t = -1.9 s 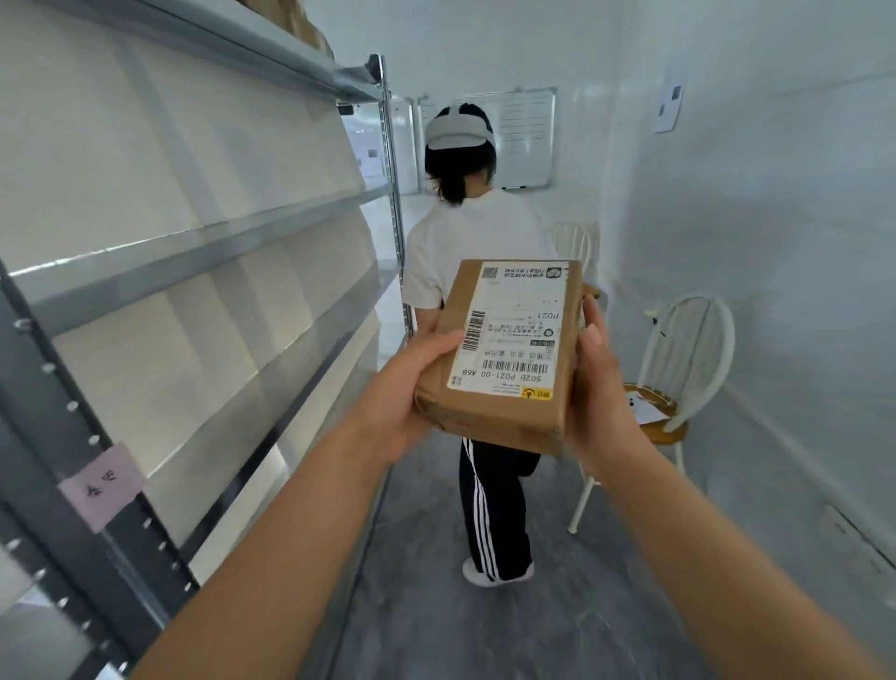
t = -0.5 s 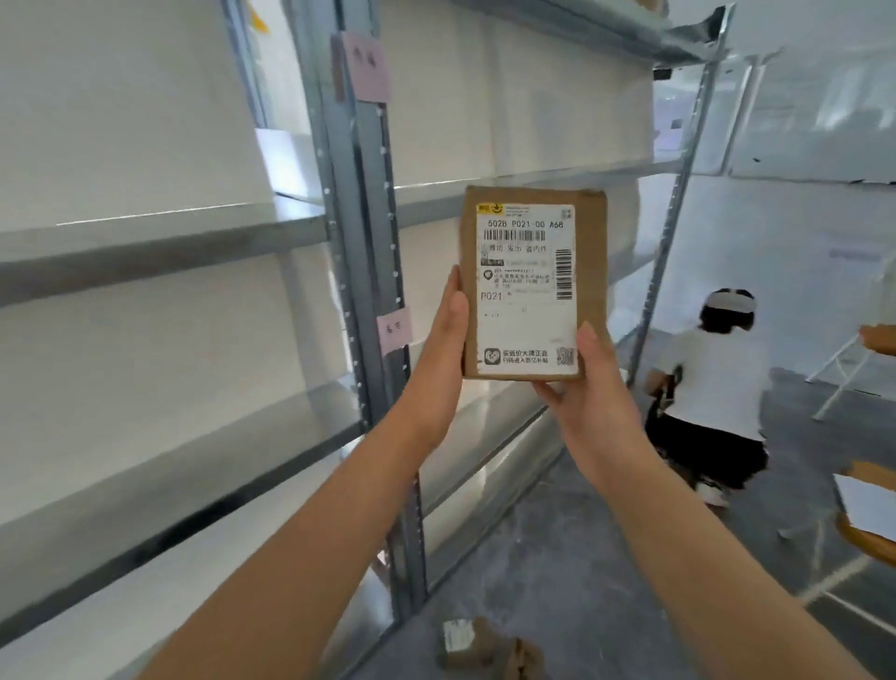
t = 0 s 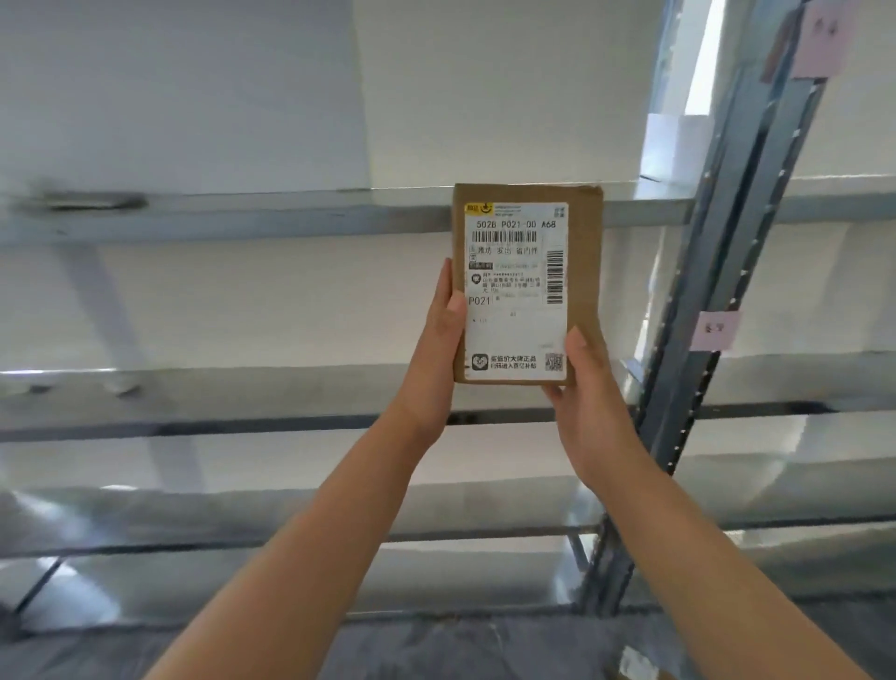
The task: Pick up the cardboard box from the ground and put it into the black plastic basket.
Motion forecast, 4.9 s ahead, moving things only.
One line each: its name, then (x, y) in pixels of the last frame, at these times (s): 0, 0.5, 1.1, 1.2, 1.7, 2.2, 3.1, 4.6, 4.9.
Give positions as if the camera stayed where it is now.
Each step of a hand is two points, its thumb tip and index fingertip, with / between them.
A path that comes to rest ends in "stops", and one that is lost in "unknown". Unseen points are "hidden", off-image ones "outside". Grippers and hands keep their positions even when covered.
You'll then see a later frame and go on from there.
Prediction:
small cardboard box with yellow-marked white label: (528, 283) (27, 334) outside outside outside outside outside outside outside
left hand: (462, 288)/(479, 254) outside outside outside outside outside outside outside outside
right hand: (559, 328)/(553, 288) (101, 361)/(104, 325) outside outside outside outside outside outside outside

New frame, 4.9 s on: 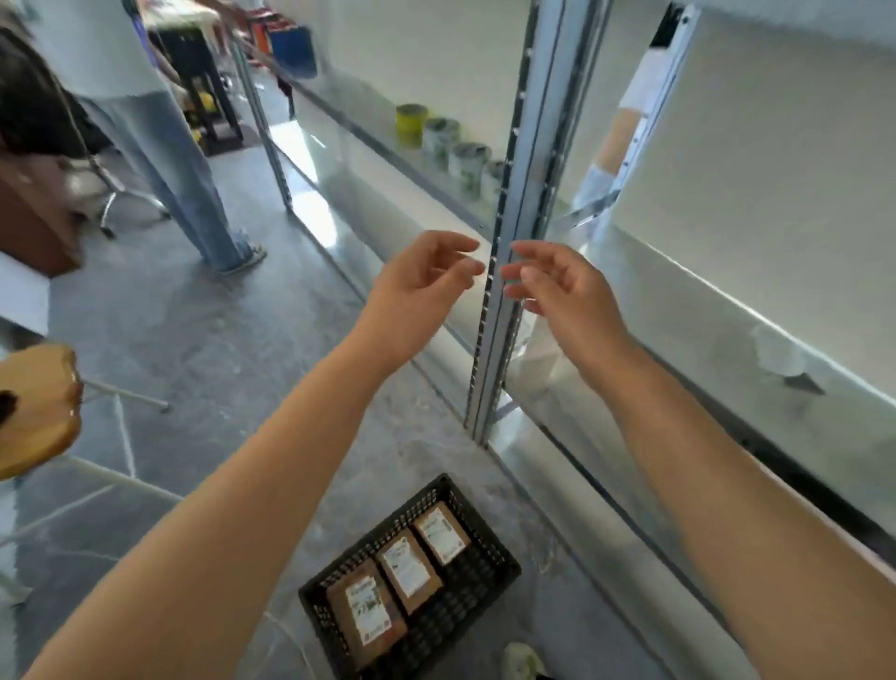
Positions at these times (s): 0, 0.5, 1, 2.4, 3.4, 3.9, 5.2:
left hand: (470, 265)/(479, 250) outside unknown
right hand: (522, 267)/(509, 246) outside unknown

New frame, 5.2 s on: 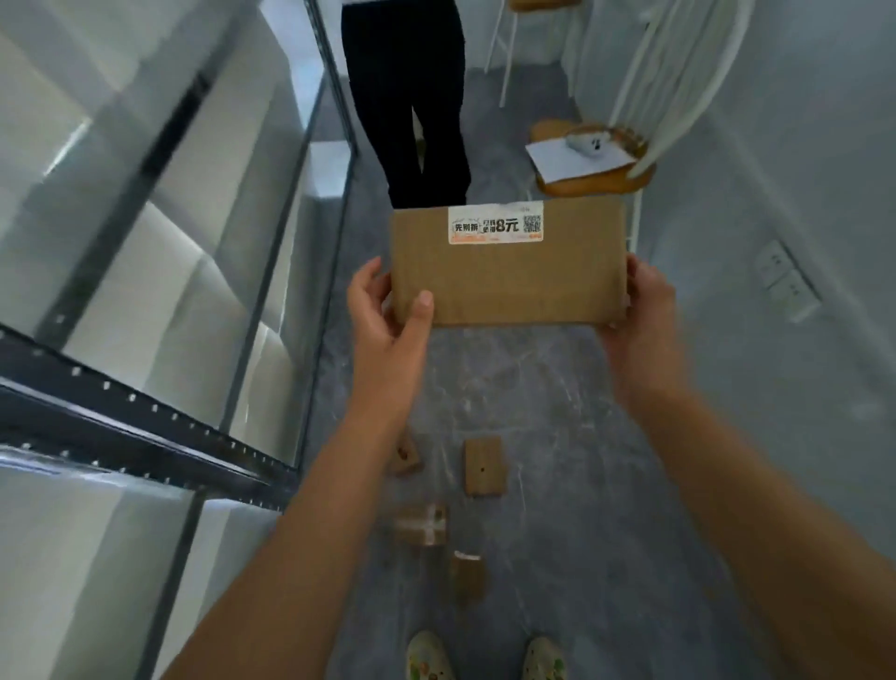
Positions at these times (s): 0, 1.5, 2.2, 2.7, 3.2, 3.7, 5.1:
long cardboard box with handwritten 7786: (508, 262) outside hidden hidden hidden hidden hidden
left hand: (427, 295)/(389, 260) outside unknown

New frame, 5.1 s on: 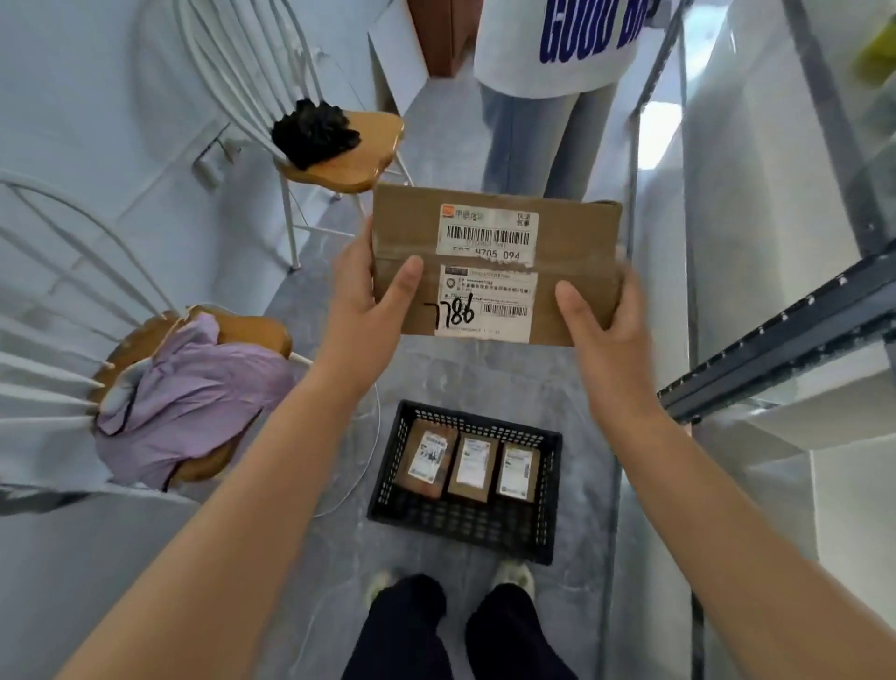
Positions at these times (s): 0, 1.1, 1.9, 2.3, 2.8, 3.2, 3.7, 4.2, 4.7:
long cardboard box with handwritten 7786: (496, 265) (440, 453) (433, 431) (435, 438) (435, 438) (435, 438) hidden hidden hidden
left hand: (418, 256)/(399, 212) (413, 445)/(409, 428) (410, 432)/(406, 415) (435, 351)/(443, 339) (553, 152)/(583, 130) (855, 41)/outside unknown
right hand: (556, 284)/(591, 246) (458, 462)/(471, 450) (462, 432)/(488, 422) (490, 360)/(494, 342) (661, 222)/(655, 183) outside unknown

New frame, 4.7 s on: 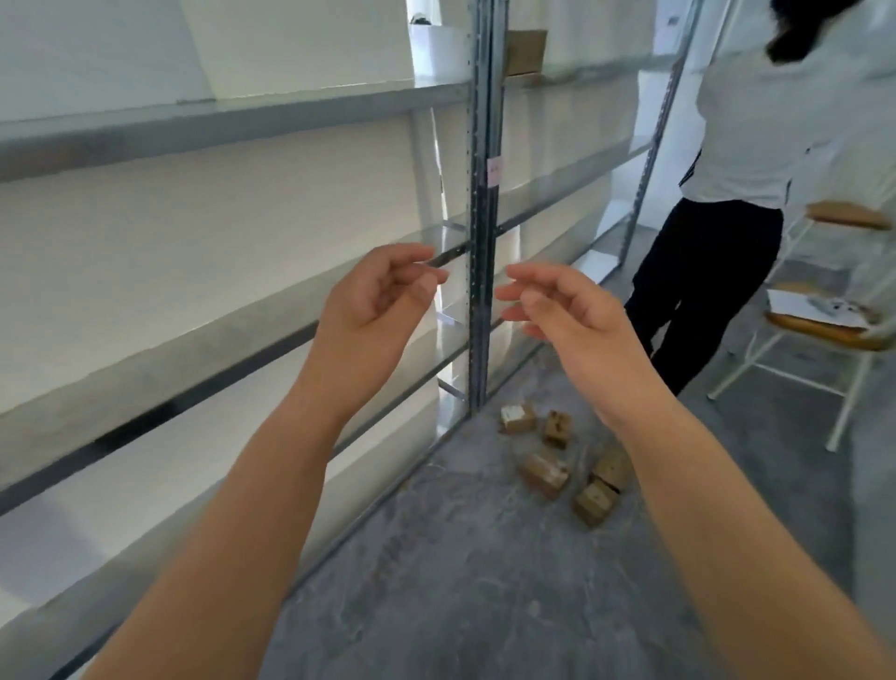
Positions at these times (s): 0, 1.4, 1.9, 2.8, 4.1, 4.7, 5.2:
taped cardboard box with J4-J06 label: (545, 472) (545, 472) (545, 472) (550, 472) (663, 158) (604, 128) (473, 176)
left hand: (429, 277)/(441, 251) (640, 233)/(648, 228) (604, 288)/(608, 284) (542, 458)/(535, 460) (641, 150)/(634, 142) (578, 141)/(567, 113) (461, 190)/(433, 166)
right hand: (521, 290)/(503, 268) (688, 250)/(683, 240) (638, 303)/(642, 292) (562, 474)/(566, 475) (687, 188)/(700, 159) (633, 145)/(645, 118) (506, 186)/(504, 156)

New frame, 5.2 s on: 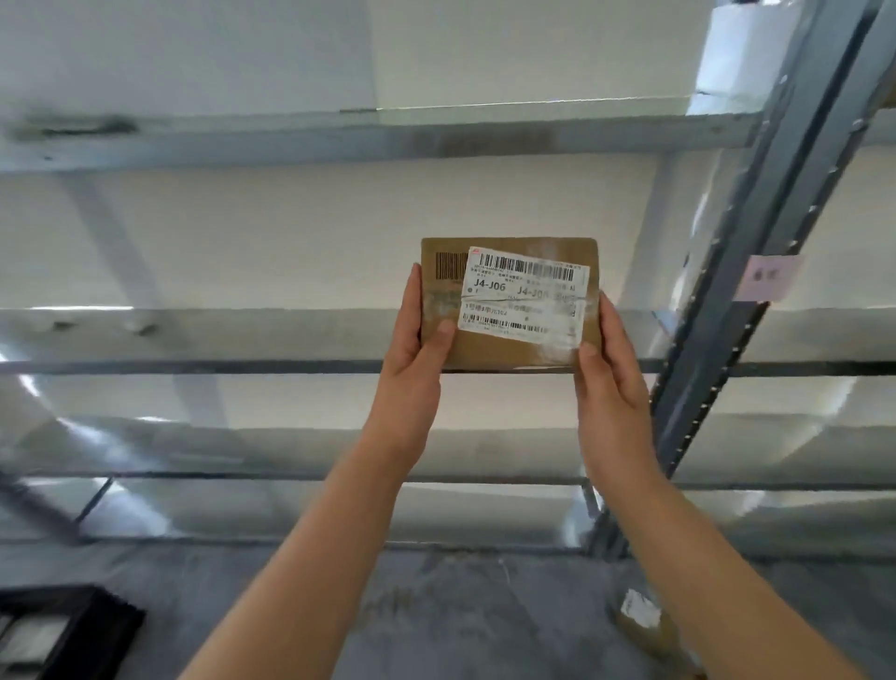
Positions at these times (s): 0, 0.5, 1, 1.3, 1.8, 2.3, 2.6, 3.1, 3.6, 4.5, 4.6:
taped cardboard box with J4-J06 label: (510, 303) (98, 338) outside outside outside outside outside (20, 646) (31, 639) (20, 643) (19, 645)
left hand: (444, 321)/(421, 267) (36, 385)/outside outside outside outside outside outside (23, 667)/outside (33, 666)/(11, 674) (24, 674)/(3, 673) (21, 674)/(8, 674)
right hand: (581, 345)/(600, 290) (192, 356)/(197, 304) outside outside outside outside outside (50, 626)/(55, 615) (62, 627)/(70, 600) (49, 628)/(58, 604) (46, 630)/(56, 607)

